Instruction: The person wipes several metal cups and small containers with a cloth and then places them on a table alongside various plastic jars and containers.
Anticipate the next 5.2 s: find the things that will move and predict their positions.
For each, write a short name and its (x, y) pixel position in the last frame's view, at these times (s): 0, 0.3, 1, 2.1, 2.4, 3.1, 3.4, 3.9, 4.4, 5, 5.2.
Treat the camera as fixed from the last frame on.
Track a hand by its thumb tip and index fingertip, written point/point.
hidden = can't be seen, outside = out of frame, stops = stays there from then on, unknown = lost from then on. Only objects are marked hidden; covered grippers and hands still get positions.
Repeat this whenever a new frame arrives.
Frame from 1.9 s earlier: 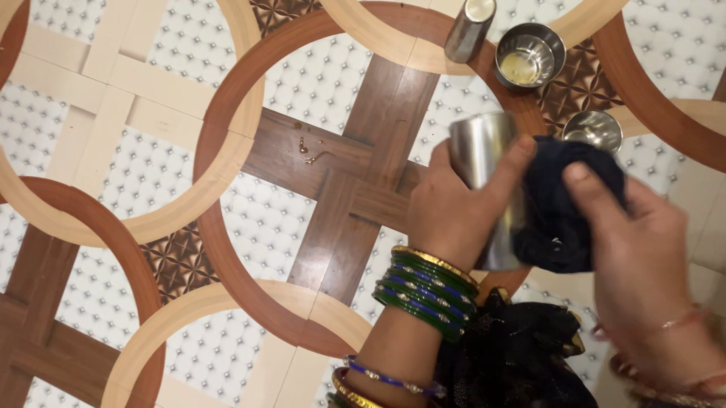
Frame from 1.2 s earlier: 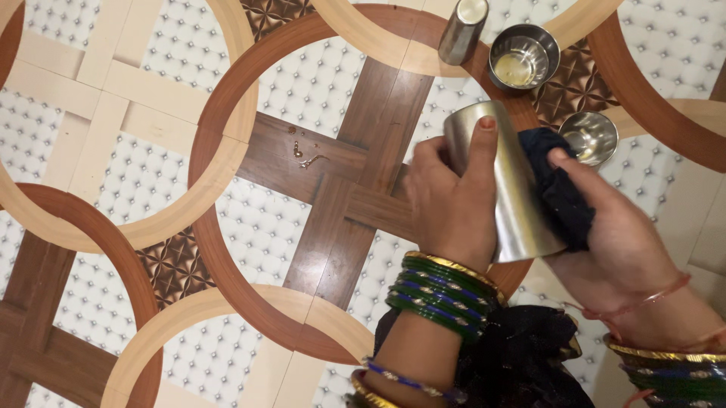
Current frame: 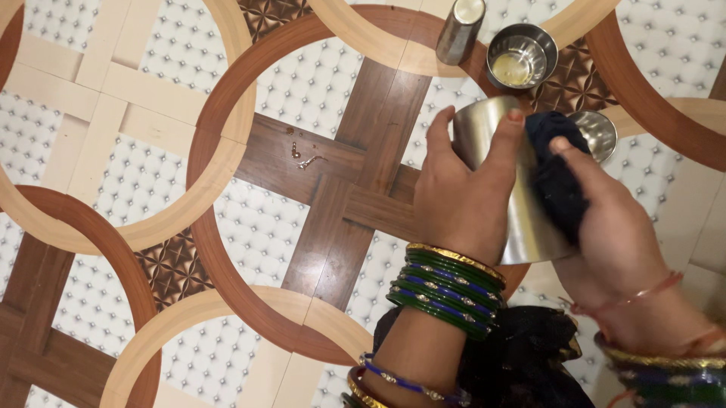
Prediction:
tall steel tumbler: (513, 181) (506, 179) (498, 175) outside outside outside hidden hidden hidden hidden outside
dark navy cloth: (558, 176) (552, 174) hidden (452, 203) stops
left hand: (521, 116)/(446, 109) (492, 120)/(450, 130) (512, 115)/(453, 121) unknown
right hand: (569, 149)/(538, 148) (555, 144)/(537, 140) (549, 156)/(528, 151) outside outside unknown

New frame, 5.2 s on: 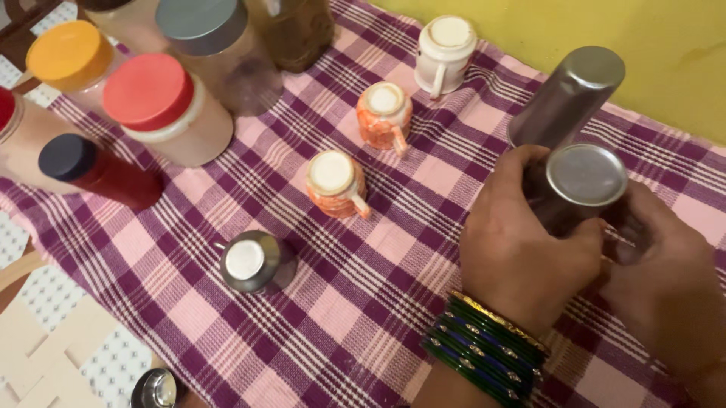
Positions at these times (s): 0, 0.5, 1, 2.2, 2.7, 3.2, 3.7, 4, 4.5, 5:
tall steel tumbler: (574, 190) (537, 168) (508, 154) (507, 149) (507, 149) (507, 149) hidden hidden hidden hidden
left hand: (602, 221)/(541, 152) (572, 189)/(517, 133) (542, 175)/(488, 122) (542, 214)/(446, 173) (397, 323)/(355, 257) outside/(130, 377) outside outside outside outside
right hand: (571, 254)/(587, 178) (540, 218)/(554, 160) (516, 200)/(534, 141) (575, 251)/(610, 178) (464, 342)/(469, 250) outside/(230, 342) outside outside outside outside

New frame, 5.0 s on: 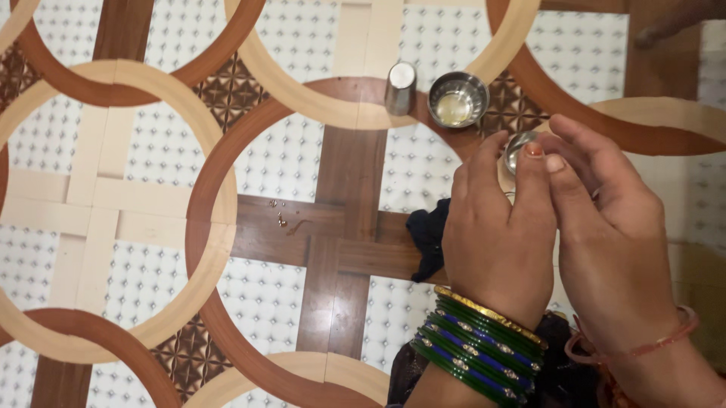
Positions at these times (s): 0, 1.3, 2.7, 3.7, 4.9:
dark navy cloth: (428, 236) (428, 236) (452, 245) (502, 257) (519, 222)
short rimmed steel cup: (506, 209) (506, 209) (506, 209) (506, 190) (473, 222)
left hand: (532, 149)/(504, 132) (446, 244)/(426, 233) (531, 234)/(497, 197) (516, 206)/(488, 183) (492, 206)/(439, 206)
right hand: (553, 161)/(551, 122) (459, 258)/(462, 231) (472, 265)/(477, 246) (501, 256)/(504, 241) (532, 242)/(539, 207)

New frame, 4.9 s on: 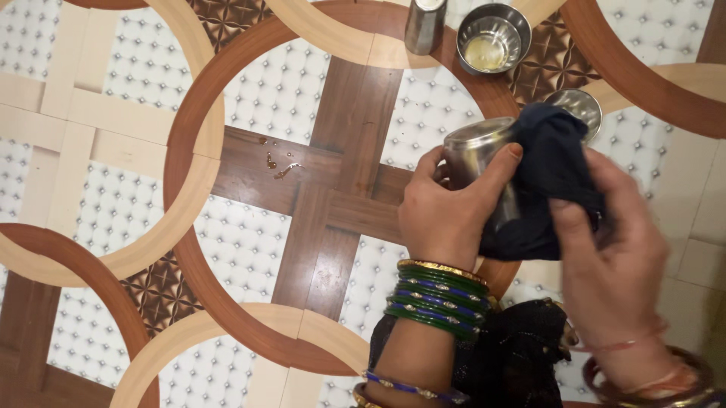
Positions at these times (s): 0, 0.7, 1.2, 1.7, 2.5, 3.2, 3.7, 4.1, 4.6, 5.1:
dark navy cloth: (547, 181) (518, 174) (530, 178) (487, 176) (494, 177) (545, 177) (511, 201) (500, 193) (435, 186) (357, 199)
short rimmed steel cup: (488, 176) (481, 178) (490, 174) (464, 175) (467, 179) (493, 182) (471, 181) (464, 178) (434, 173) (364, 184)
left hand: (518, 152)/(448, 154) (479, 141)/(444, 132) (469, 124)/(441, 130) (472, 143)/(429, 138) (476, 143)/(429, 143) (534, 148)/(457, 148) (469, 139)/(421, 162) (482, 143)/(421, 156) (379, 152)/(374, 145) (314, 179)/(303, 175)
right hand: (561, 206)/(580, 162) (537, 154)/(521, 134) (550, 152)/(512, 150) (493, 171)/(504, 135) (504, 162)/(499, 138) (541, 188)/(556, 149) (528, 174)/(498, 169) (515, 177)/(491, 152) (432, 197)/(456, 148) (352, 200)/(360, 165)

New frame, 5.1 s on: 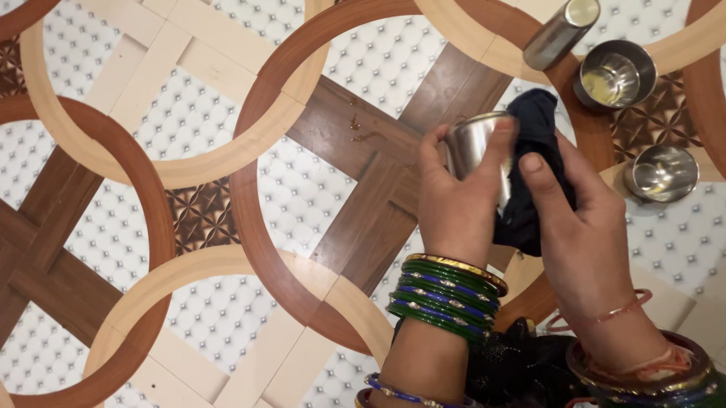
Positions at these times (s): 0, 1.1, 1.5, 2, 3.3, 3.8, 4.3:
dark navy cloth: (531, 164) (520, 167) (538, 133) (520, 178) (514, 170) (528, 185) (459, 196)
short rimmed steel cup: (482, 164) (440, 178) (442, 164) (446, 170) (452, 187) (468, 198) (508, 162)
left hand: (509, 129)/(451, 131) (460, 140)/(428, 151) (475, 194)/(411, 131) (452, 218)/(427, 139) (458, 232)/(432, 154) (474, 231)/(445, 169) (557, 181)/(482, 146)
right hand: (530, 163)/(530, 136) (496, 146)/(470, 145) (500, 143)/(503, 119) (490, 184)/(488, 163) (486, 169)/(481, 164) (509, 185)/(506, 178) (536, 220)/(542, 168)

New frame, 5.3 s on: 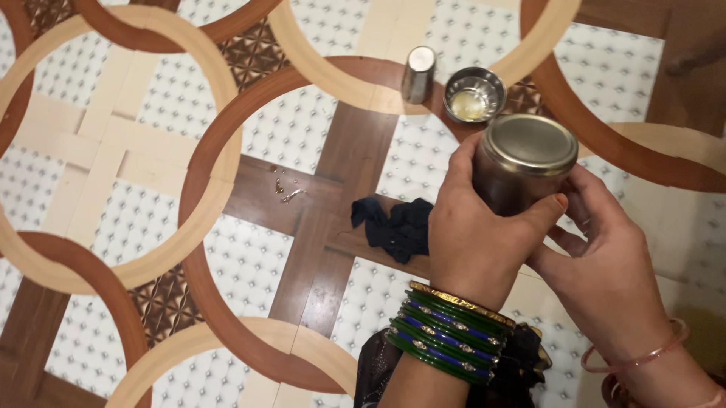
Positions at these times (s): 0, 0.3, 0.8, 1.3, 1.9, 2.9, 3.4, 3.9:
short rimmed steel cup: (523, 165) (636, 159) outside hidden hidden hidden hidden hidden
left hand: (565, 200)/(488, 134) (699, 207)/(599, 116) outside unknown
right hand: (512, 235)/(545, 163) (599, 240)/(649, 157) outside unknown

